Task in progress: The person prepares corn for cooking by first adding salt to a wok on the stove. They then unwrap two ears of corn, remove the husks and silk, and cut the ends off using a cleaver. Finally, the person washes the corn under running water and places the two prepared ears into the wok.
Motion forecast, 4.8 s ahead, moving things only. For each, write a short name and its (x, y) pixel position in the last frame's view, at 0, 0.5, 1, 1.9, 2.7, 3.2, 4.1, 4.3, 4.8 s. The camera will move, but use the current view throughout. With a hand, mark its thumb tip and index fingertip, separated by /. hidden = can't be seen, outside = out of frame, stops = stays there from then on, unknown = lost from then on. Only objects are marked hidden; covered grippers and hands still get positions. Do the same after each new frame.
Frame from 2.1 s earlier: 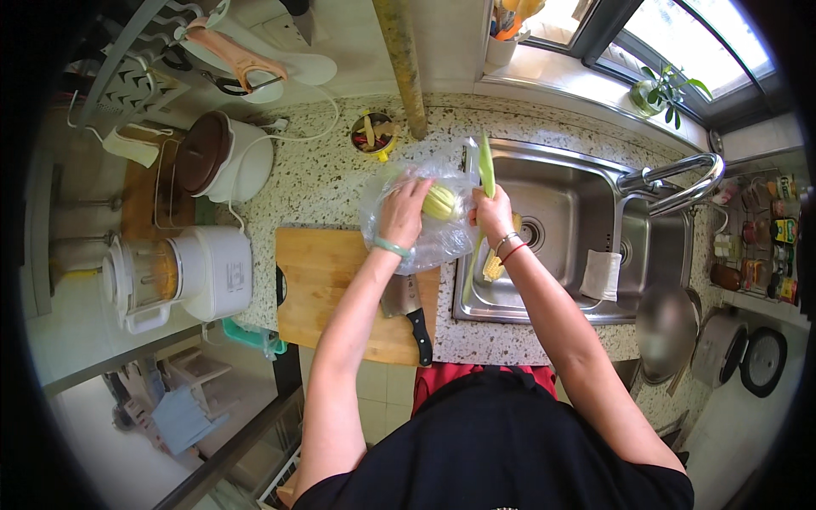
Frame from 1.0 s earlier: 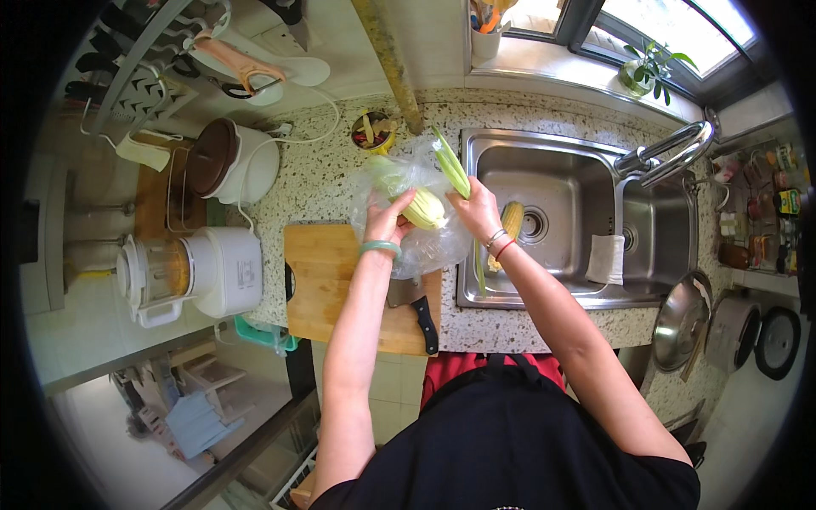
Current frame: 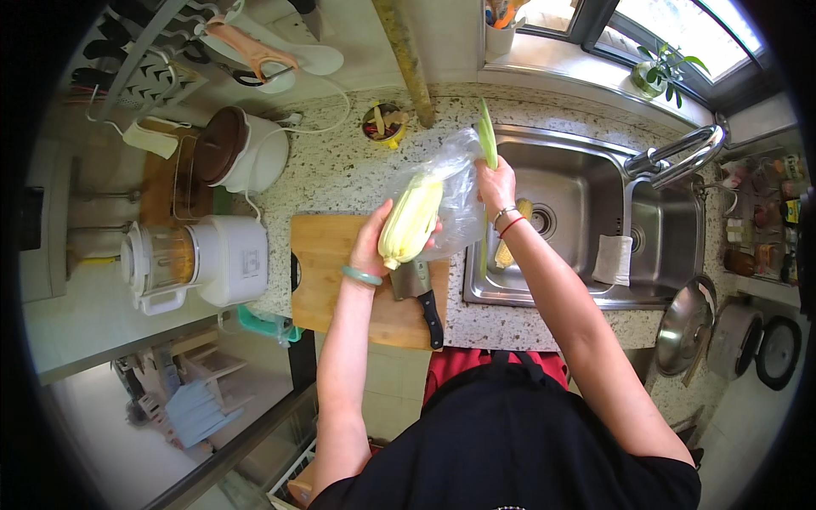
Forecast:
ear of corn in pale green husk: (412, 218) (401, 233) (439, 201) (489, 203) (527, 218) (528, 221) (533, 227) (527, 232) (526, 232)
clear plastic bag: (440, 194) (416, 164) (437, 171) stops
bunch of green corn husks: (488, 150) (463, 154) (486, 185) (576, 217) (567, 199) (573, 209) (579, 198) (578, 204) (561, 202)
left hand: (387, 199)/(424, 197) (361, 232)/(414, 216) (439, 207)/(423, 179) (466, 188)/(500, 184) (518, 215)/(511, 189) (531, 220)/(516, 189) (534, 234)/(518, 197) (504, 222)/(526, 206) (530, 234)/(518, 203)
right hand: (478, 159)/(478, 166) (444, 171)/(465, 170) (467, 205)/(476, 202) (564, 228)/(570, 245) (550, 216)/(546, 221) (554, 222)/(547, 231) (556, 211)/(556, 214) (554, 216)/(553, 218) (543, 223)/(540, 221)

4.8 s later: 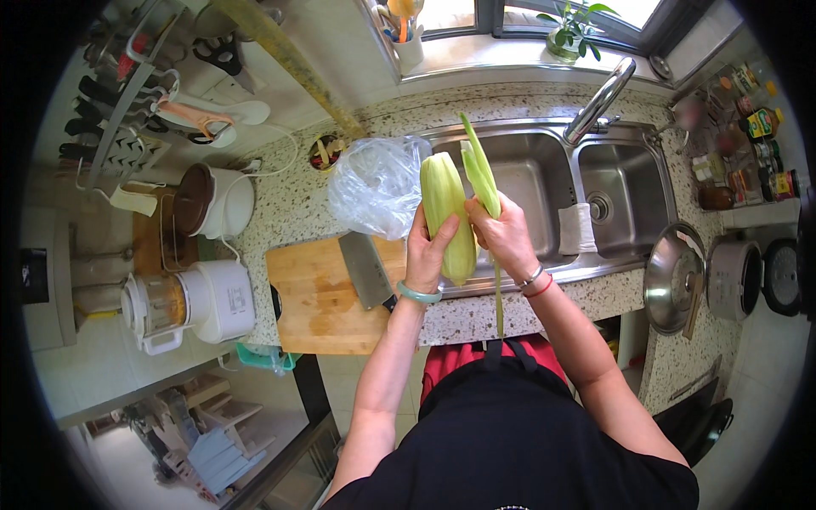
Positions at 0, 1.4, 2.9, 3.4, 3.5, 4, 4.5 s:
ear of corn in pale green husk: (447, 217) (407, 172) (503, 227) (497, 226) stops
bunch of green corn husks: (482, 182) (495, 184) (578, 196) (556, 194) (545, 190) (445, 201) (376, 299)
left hand: (455, 219)/(443, 194) (391, 171)/(393, 155) (513, 239)/(490, 221) (536, 254)/(527, 220) (527, 229)/(517, 202) (458, 207)/(463, 200) (386, 281)/(390, 272)
right hand: (468, 206)/(468, 206) (478, 200)/(478, 186) (567, 189)/(561, 194) (548, 183)/(541, 188) (530, 184)/(524, 190) (459, 231)/(456, 208) (360, 292)/(356, 282)

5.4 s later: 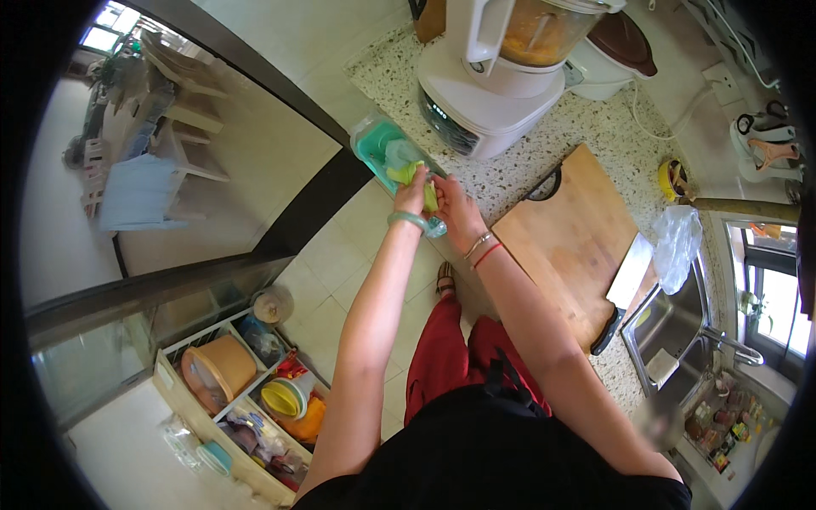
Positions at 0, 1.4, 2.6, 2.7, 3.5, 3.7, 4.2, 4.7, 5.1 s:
clear plastic bag: (675, 245) (675, 245) (675, 245) (675, 245) (675, 245) (666, 243) (672, 239) (521, 291) (388, 417)
left hand: (418, 164)/(426, 169) (449, 198)/(450, 198) (450, 183)/(457, 182) (458, 175)/(476, 181) (680, 240)/(645, 201) (667, 242)/(644, 202) (644, 215)/(637, 199) (551, 318)/(507, 271) (373, 424)/(361, 425)
right hand: (447, 178)/(428, 183) (447, 227)/(440, 226) (481, 208)/(470, 195) (542, 203)/(509, 186) (696, 296)/(688, 282) (686, 275)/(673, 272) (696, 269)/(701, 264) (556, 326)/(552, 335) (409, 443)/(392, 387)

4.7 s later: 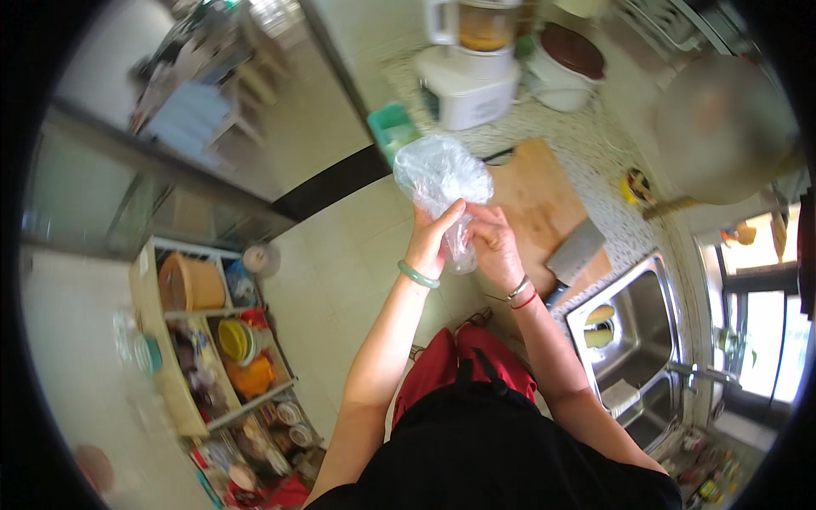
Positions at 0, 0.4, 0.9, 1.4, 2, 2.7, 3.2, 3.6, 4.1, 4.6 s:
clear plastic bag: (442, 189) (309, 303) (242, 378) (246, 441) (257, 491) outside (261, 508) (272, 499) (270, 490) (276, 489)
left hand: (460, 206)/(436, 177) (294, 308)/(283, 298) (236, 392)/(213, 384) (251, 441)/(247, 440) (264, 498)/(264, 486) outside (280, 508)/(287, 506) (278, 493)/(284, 494) (278, 491)/(280, 490) (285, 496)/(289, 500)
right hand: (475, 237)/(467, 238) (310, 293)/(323, 266) (237, 377)/(227, 362) (243, 440)/(221, 442) (260, 487)/(252, 495) outside (256, 506)/outside (265, 497)/(270, 507) (261, 495)/(263, 492) (267, 490)/(270, 489)

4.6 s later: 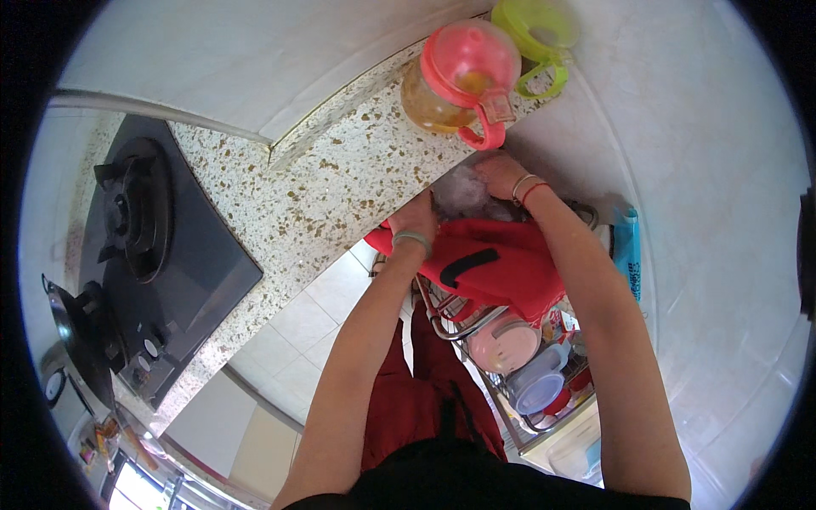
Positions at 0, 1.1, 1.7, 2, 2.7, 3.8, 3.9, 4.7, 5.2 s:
clear plastic bag: (462, 190) hidden (480, 184) (464, 199) hidden hidden hidden hidden hidden
left hand: (432, 203)/(423, 184) (433, 211)/(419, 202) (430, 213)/(413, 202) (423, 206)/(411, 199) (430, 212)/(425, 203) (426, 223)/(421, 212) (425, 223)/(420, 212) (290, 350)/(330, 295) (221, 499)/(203, 480)
right hand: (485, 183)/(479, 177) (422, 180)/(420, 169) (494, 179)/(508, 156) (475, 172)/(487, 172) (416, 193)/(413, 177) (427, 183)/(428, 168) (430, 184)/(431, 168) (542, 280)/(457, 251) (221, 468)/(210, 452)

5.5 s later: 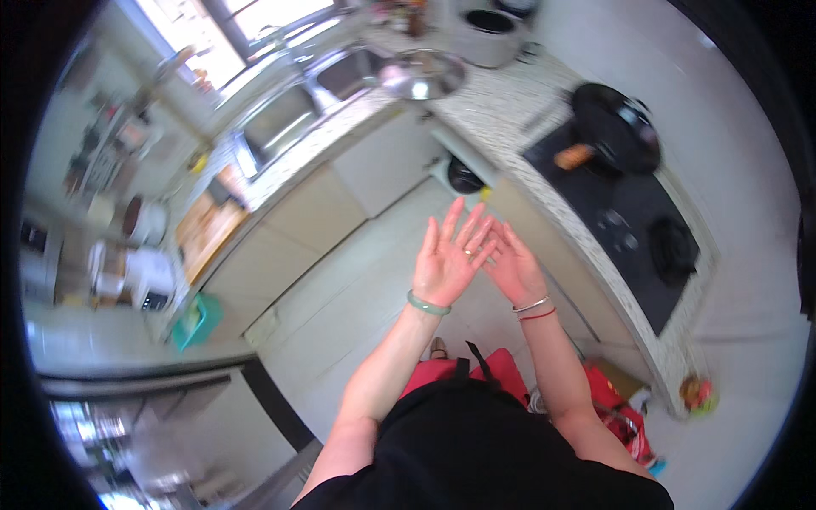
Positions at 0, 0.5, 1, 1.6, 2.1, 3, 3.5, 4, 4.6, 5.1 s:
ear of corn in pale green husk: hidden (294, 148) (294, 148) (294, 148) (294, 148) (248, 154) (210, 216) (208, 230) (202, 223) (202, 223)
left hand: (432, 219)/(462, 200) (259, 192)/(270, 168) (241, 149)/(247, 134) (237, 162)/(241, 156) (241, 157)/(247, 151) (246, 159)/(236, 131) (217, 226)/(206, 214) (217, 239)/(206, 228) (198, 248)/(190, 254) (200, 233)/(190, 238)
right hand: (509, 227)/(490, 221) (326, 134)/(321, 137) (286, 89)/(291, 87) (297, 106)/(300, 120) (302, 155)/(319, 157) (256, 156)/(258, 148) (220, 204)/(215, 194) (223, 249)/(215, 236) (227, 244)/(216, 243) (228, 231)/(218, 228)

